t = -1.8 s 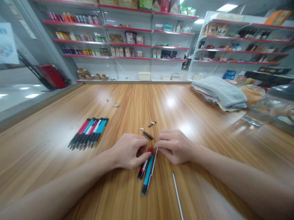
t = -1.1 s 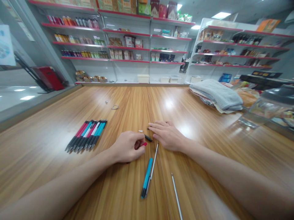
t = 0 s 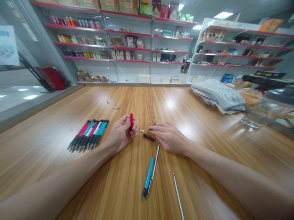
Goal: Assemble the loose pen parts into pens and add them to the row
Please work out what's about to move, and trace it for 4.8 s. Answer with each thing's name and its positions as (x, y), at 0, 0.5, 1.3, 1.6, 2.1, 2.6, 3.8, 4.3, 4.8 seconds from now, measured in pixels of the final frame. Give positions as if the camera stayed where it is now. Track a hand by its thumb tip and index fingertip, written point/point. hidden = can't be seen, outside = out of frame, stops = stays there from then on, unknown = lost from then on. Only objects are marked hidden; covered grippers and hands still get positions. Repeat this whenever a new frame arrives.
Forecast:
red pen barrel: (131, 122) (137, 126) (139, 130) (149, 135) (153, 137) (154, 139) (143, 143) (145, 141) hidden
left hand: (132, 118)/(133, 122) (134, 121)/(138, 129) (140, 131)/(137, 133) (148, 137)/(148, 139) (152, 142)/(154, 139) (151, 143)/(152, 141) (146, 145)/(147, 144) (153, 143)/(151, 145) (151, 143)/(152, 146)
right hand: (158, 136)/(150, 134) (158, 136)/(154, 136) (159, 136)/(154, 135) (155, 140)/(155, 138) (157, 138)/(158, 139) (156, 141)/(160, 142) (158, 143)/(157, 143) (158, 144)/(154, 142) (157, 144)/(156, 144)

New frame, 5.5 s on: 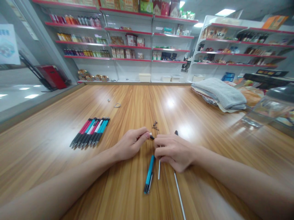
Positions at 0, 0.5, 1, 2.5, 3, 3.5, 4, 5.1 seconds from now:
white ink refill: (159, 165) (154, 133) (155, 131) hidden (147, 126) (147, 126) (148, 127) (149, 130)
left hand: (149, 135)/(147, 141) (149, 136)/(147, 143) (147, 133)/(145, 141) (149, 141)/(152, 141) (143, 130)/(142, 133) (143, 130)/(142, 133) (142, 131)/(142, 134) (142, 134)/(143, 135)
right hand: (163, 159)/(161, 159) (169, 134)/(161, 134) (170, 131)/(162, 132) (159, 138)/(165, 143) (161, 133)/(156, 125) (157, 142)/(153, 126) (159, 136)/(157, 135) (160, 135)/(158, 138)

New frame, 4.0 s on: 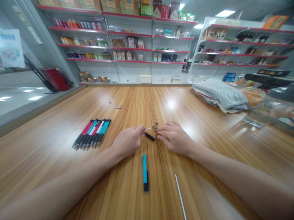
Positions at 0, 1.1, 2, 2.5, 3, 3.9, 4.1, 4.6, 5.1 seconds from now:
white ink refill: (149, 128) (150, 131) (149, 131) (150, 132) (150, 133) (151, 135) (151, 135) (152, 134) (151, 131)
black pen grip: hidden hidden hidden hidden hidden hidden (177, 134) (177, 134) (169, 134)
small metal spring: hidden (156, 133) (179, 168) (179, 168) hidden hidden hidden hidden hidden
small metal spring: hidden hidden (158, 132) (162, 131) (161, 132) (155, 134) (153, 135) (153, 134) (152, 131)
left hand: (143, 132)/(143, 134) (143, 135)/(144, 136) (143, 134)/(143, 136) (143, 135)/(144, 137) (143, 136)/(144, 137) (147, 140)/(147, 141) (147, 138)/(147, 139) (147, 137)/(146, 138) (146, 134)/(144, 137)
right hand: (160, 137)/(157, 136) (161, 136)/(159, 139) (160, 152)/(163, 150) (163, 134)/(161, 134) (164, 132)/(160, 132) (160, 138)/(155, 138) (167, 128)/(163, 123) (177, 139)/(176, 138) (162, 132)/(158, 127)

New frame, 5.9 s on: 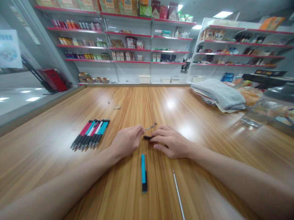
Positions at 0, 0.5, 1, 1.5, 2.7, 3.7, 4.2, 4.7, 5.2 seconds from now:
black pen grip: (148, 137) (159, 131) (165, 124) (161, 129) (154, 138) (155, 139) (153, 140) (153, 139) (146, 129)
left hand: (143, 132)/(142, 135) (142, 132)/(142, 135) (143, 134)/(143, 137) (145, 136)/(144, 139) (151, 142)/(151, 141) (150, 142)/(150, 139) (150, 142)/(151, 142) (150, 141)/(149, 142) (146, 133)/(144, 132)
right hand: (157, 146)/(153, 143) (164, 133)/(157, 132) (167, 124)/(168, 121) (163, 129)/(166, 127) (159, 140)/(159, 139) (158, 141)/(158, 140) (157, 140)/(166, 143) (158, 136)/(164, 142) (161, 133)/(155, 126)

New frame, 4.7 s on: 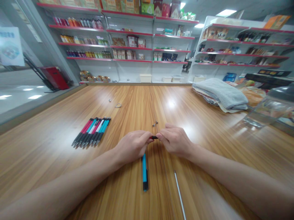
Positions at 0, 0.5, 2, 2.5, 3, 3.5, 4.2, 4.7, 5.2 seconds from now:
black pen grip: (154, 137) (147, 128) (149, 134) (150, 136) (152, 138) (151, 136) (154, 138) (152, 139) (155, 138)
silver cone pen tip: (153, 125) (153, 125) (154, 166) (157, 135) (157, 135) (156, 135) hidden hidden hidden
left hand: (151, 140)/(150, 140) (147, 132)/(145, 131) (148, 138)/(147, 139) (148, 141)/(147, 141) (148, 141)/(148, 141) (151, 140)/(149, 139) (152, 141)/(152, 140) (152, 140)/(151, 138) (152, 141)/(157, 139)
right hand: (159, 135)/(165, 141) (162, 132)/(156, 125) (159, 167)/(159, 165) (161, 136)/(159, 136) (158, 141)/(159, 139) (162, 138)/(157, 136) (160, 138)/(161, 141) (161, 137)/(165, 143) (160, 137)/(166, 143)

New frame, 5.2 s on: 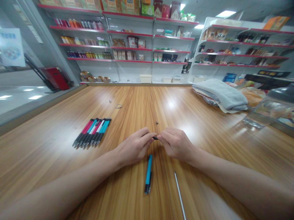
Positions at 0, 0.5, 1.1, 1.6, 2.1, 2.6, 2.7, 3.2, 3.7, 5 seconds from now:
red pen barrel: hidden hidden hidden (140, 132) (150, 129) (151, 133) (151, 133) (146, 137) (151, 128) (158, 125)
black pen grip: (155, 138) (154, 138) (156, 138) (135, 119) (139, 122) (140, 126) (139, 125) (135, 126) (138, 123) (145, 127)
left hand: (152, 141)/(157, 139) (153, 141)/(156, 140) (153, 141)/(157, 138) (141, 122)/(139, 121) (134, 117)/(140, 120) (135, 118)/(139, 123) (134, 117)/(137, 122) (132, 118)/(136, 121) (131, 119)/(138, 119) (141, 125)/(135, 136)
right hand: (160, 137)/(166, 144) (160, 138)/(165, 145) (161, 137)/(168, 145) (154, 147)/(157, 136) (161, 137)/(159, 135) (161, 139)/(162, 143) (161, 138)/(160, 142) (158, 143)/(153, 138) (160, 133)/(159, 131) (170, 125)/(167, 122)

